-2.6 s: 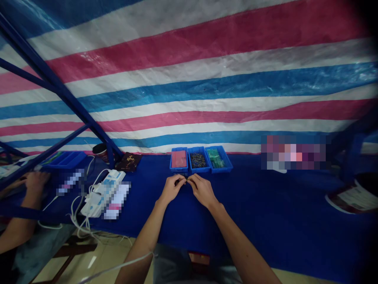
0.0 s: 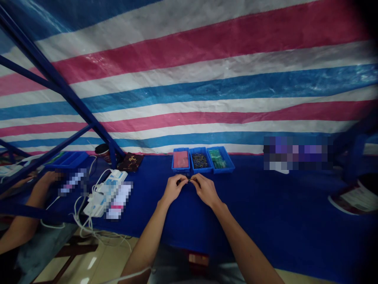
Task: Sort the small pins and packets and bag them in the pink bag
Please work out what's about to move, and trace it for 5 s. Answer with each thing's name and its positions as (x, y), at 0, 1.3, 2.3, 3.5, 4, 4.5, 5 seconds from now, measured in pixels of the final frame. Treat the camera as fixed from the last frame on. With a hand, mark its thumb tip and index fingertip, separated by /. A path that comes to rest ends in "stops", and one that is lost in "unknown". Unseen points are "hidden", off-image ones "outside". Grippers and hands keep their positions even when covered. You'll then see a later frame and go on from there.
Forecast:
right hand: (193, 181)/(191, 182) (194, 180)/(191, 181) (193, 178)/(196, 186) (206, 167)/(205, 161) (197, 177)/(193, 175) (194, 181)/(191, 182) (190, 183)/(192, 186)

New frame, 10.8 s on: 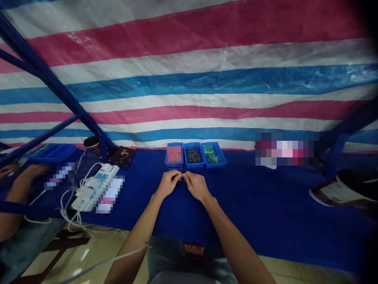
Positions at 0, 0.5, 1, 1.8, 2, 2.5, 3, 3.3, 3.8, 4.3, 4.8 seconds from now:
right hand: (185, 175)/(185, 181) (185, 175)/(181, 175) (186, 174)/(184, 176) stops

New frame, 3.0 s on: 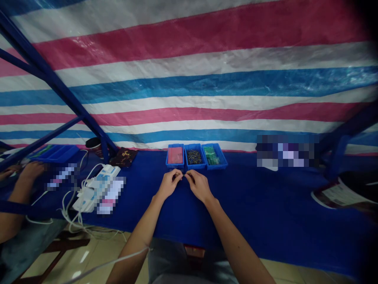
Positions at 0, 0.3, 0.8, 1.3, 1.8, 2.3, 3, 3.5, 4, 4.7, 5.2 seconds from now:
left hand: (182, 175)/(183, 177) (182, 175)/(183, 177) (182, 175)/(183, 177) (182, 175)/(182, 177) (182, 174)/(182, 177) (182, 175)/(183, 177) (182, 175)/(183, 177) (182, 175)/(182, 177) (182, 175)/(182, 178) (176, 169)/(176, 171) (183, 176)/(184, 175)
right hand: (187, 175)/(185, 177) (188, 176)/(185, 176) (188, 175)/(186, 177) (187, 175)/(186, 174) (189, 174)/(186, 176) (189, 174)/(188, 177) (188, 173)/(189, 178) (189, 175)/(186, 176) (190, 175)/(186, 177) (200, 164)/(198, 163) (195, 170)/(190, 168)

